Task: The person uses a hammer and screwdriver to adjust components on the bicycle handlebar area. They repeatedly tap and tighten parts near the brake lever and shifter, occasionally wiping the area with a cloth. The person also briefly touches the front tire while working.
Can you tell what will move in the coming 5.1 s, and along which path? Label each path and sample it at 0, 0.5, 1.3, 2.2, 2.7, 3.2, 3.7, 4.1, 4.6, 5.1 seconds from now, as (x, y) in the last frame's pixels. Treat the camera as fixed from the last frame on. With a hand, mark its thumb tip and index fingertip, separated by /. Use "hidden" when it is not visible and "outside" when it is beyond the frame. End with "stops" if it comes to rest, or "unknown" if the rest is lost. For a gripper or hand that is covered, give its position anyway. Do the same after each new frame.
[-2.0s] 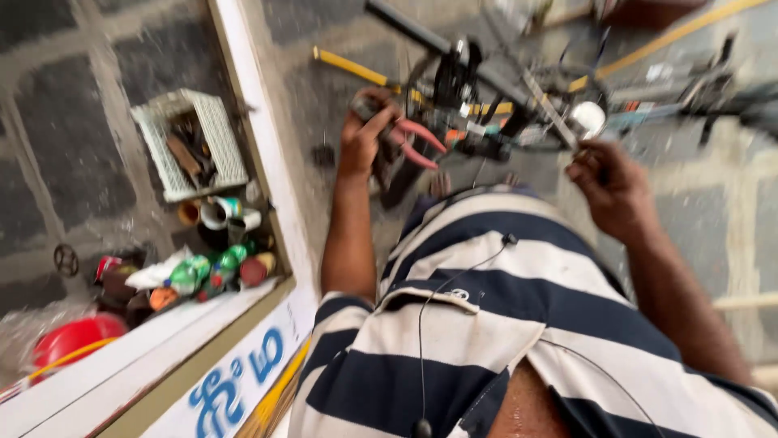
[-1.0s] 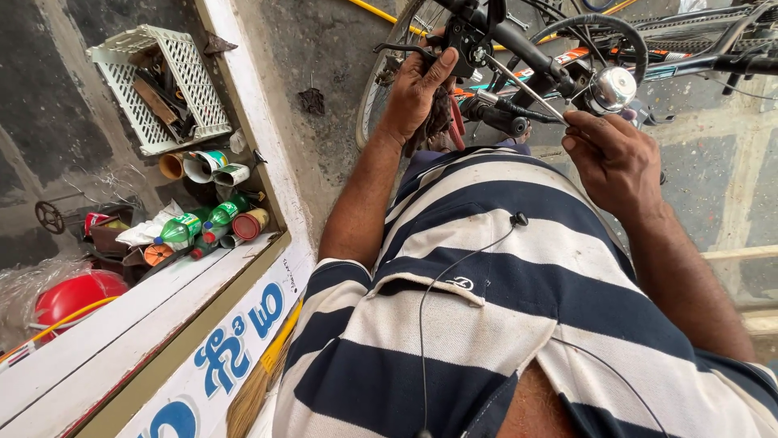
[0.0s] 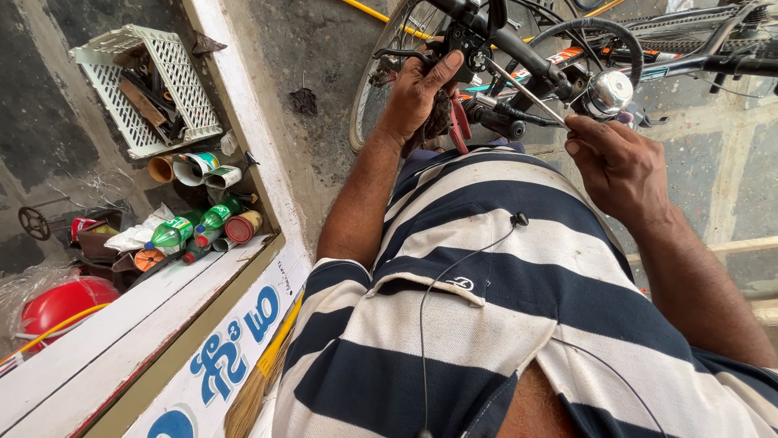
long screwdriver: (543, 105) (550, 99) (555, 95) (544, 92) (543, 89) (555, 77) (553, 91) (547, 88) (563, 73) (556, 79)
right hand: (570, 141)/(569, 123) (583, 144)/(583, 119) (593, 134)/(587, 105) (595, 145)/(568, 99) (595, 140)/(566, 97) (609, 126)/(594, 90) (607, 136)/(583, 100) (587, 127)/(573, 96) (613, 116)/(599, 81) (607, 111)/(595, 81)

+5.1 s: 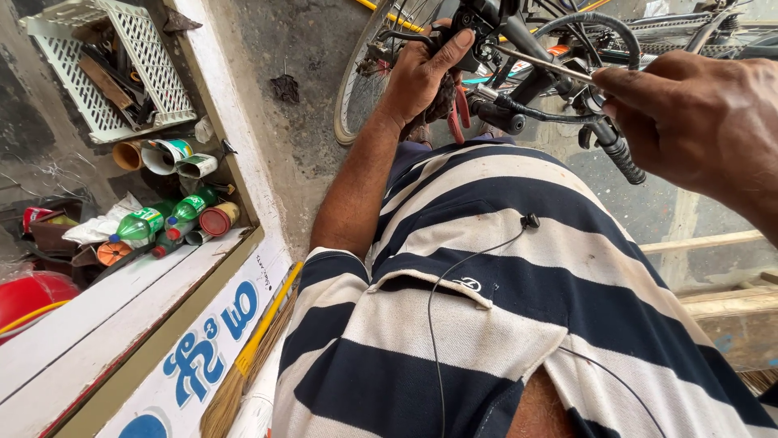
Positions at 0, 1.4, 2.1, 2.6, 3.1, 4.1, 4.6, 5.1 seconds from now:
long screwdriver: (566, 72) (565, 65) (565, 65) hidden hidden (575, 55) (589, 55) (597, 122)
red-handled pliers: (457, 108) (456, 108) (457, 108) (438, 85) (440, 91) (466, 103) (463, 102) (428, 127)
dirty brown cloth: (440, 100) (440, 99) (440, 102) (406, 92) (418, 92) (446, 94) (444, 95) (409, 137)
left hand: (463, 42)/(469, 44) (464, 42)/(471, 45) (465, 52)/(468, 38) (427, 11)/(441, 19) (434, 33)/(447, 14) (469, 31)/(474, 38) (471, 38)/(473, 41) (428, 93)/(424, 72)
right hand: (619, 105)/(606, 75) (635, 101)/(596, 77) (622, 106)/(601, 81) (555, 99)/(591, 87) (542, 104)/(554, 98) (645, 88)/(611, 58) (632, 99)/(628, 73) (567, 166)/(603, 169)

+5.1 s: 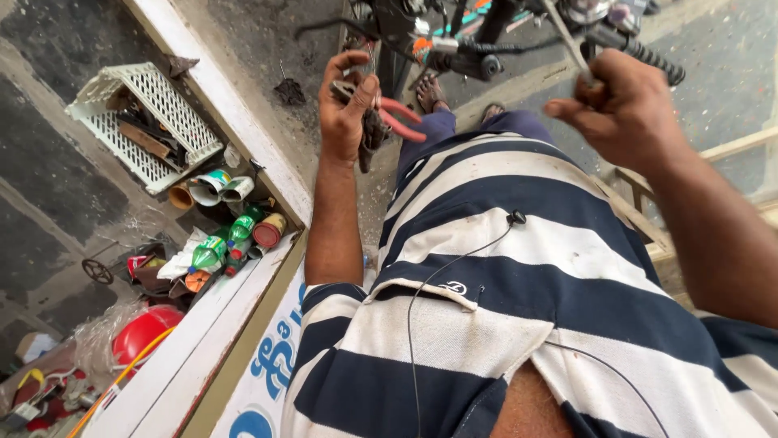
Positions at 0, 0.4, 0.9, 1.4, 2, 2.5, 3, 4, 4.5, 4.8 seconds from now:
long screwdriver: (571, 46) (495, 106) (605, 178) (538, 166) (475, 168) (477, 115) (449, 83) (447, 26) (457, 37) (457, 37)
red-handled pliers: (387, 111) (498, 137) (600, 191) (540, 176) (482, 172) (480, 119) (449, 86) (448, 29) (457, 39) (457, 39)
dirty brown cloth: (371, 128) (479, 168) (392, 224) (374, 234) (373, 240) (424, 183) (410, 171) hidden hidden hidden
small steel spanner: hidden hidden hidden hidden hidden (466, 50) (466, 50) hidden outside outside
left hand: (374, 77)/(365, 55) (471, 119)/(473, 86) (351, 201)/(361, 201) (353, 224)/(351, 224) (352, 226)/(362, 227) (416, 173)/(418, 173) (408, 166)/(408, 163) (369, 125)/(357, 117) unknown
right hand: (549, 108)/(593, 98) (522, 179)/(517, 135) (601, 228)/(612, 210) (548, 217)/(552, 193) (479, 202)/(488, 177) (483, 132)/(476, 113) (441, 96)/(445, 81) (448, 19)/(456, 10) outside outside

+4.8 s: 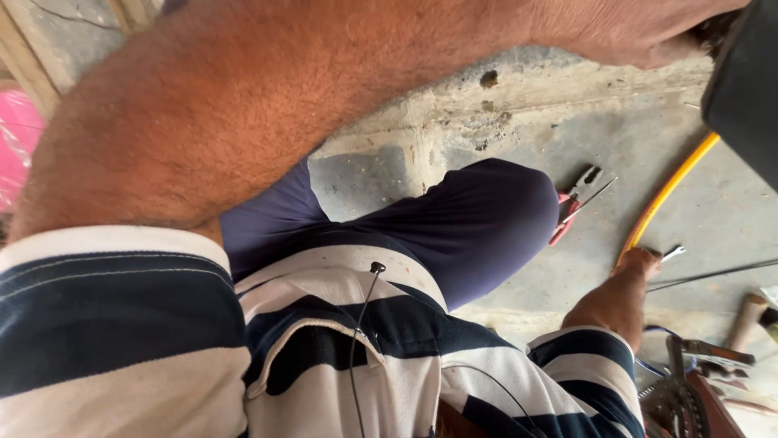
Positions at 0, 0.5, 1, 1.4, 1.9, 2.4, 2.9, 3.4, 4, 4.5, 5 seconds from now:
dirty brown cloth: hidden (708, 44) (689, 34) hidden hidden hidden hidden hidden hidden hidden hidden
small steel spanner: (667, 255) (630, 222) (617, 220) (591, 256) (534, 332) outside outside outside outside hidden hidden
right hand: (631, 230)/(635, 231) (626, 225)/(636, 226) (627, 216)/(635, 219) (622, 176)/(624, 178) (507, 251)/(510, 237) outside outside outside outside unknown

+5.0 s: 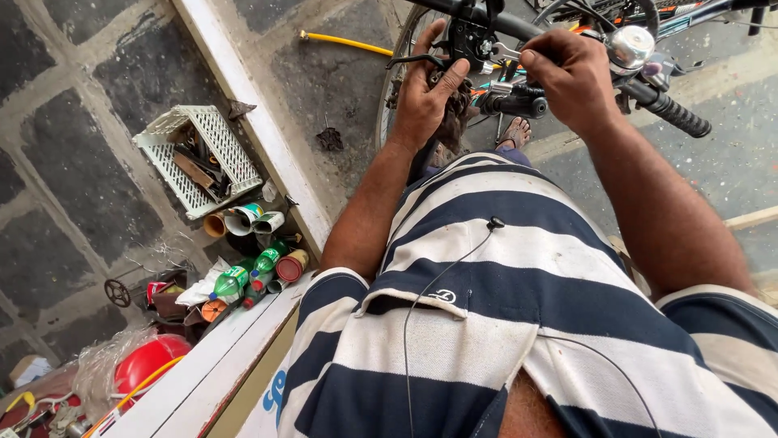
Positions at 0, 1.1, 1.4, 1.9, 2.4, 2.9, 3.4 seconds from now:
small steel spanner: (520, 56) (542, 30) (540, 35) (524, 50) (518, 61) (521, 48) (524, 53)
left hand: (462, 68)/(443, 23) (463, 69)/(451, 33) stops
right hand: (526, 55)/(526, 59) (542, 35)/(547, 31) (540, 38)/(564, 15) (536, 44)/(551, 41) (529, 57)/(531, 66) (526, 41)/(532, 46) (535, 51)/(534, 60)

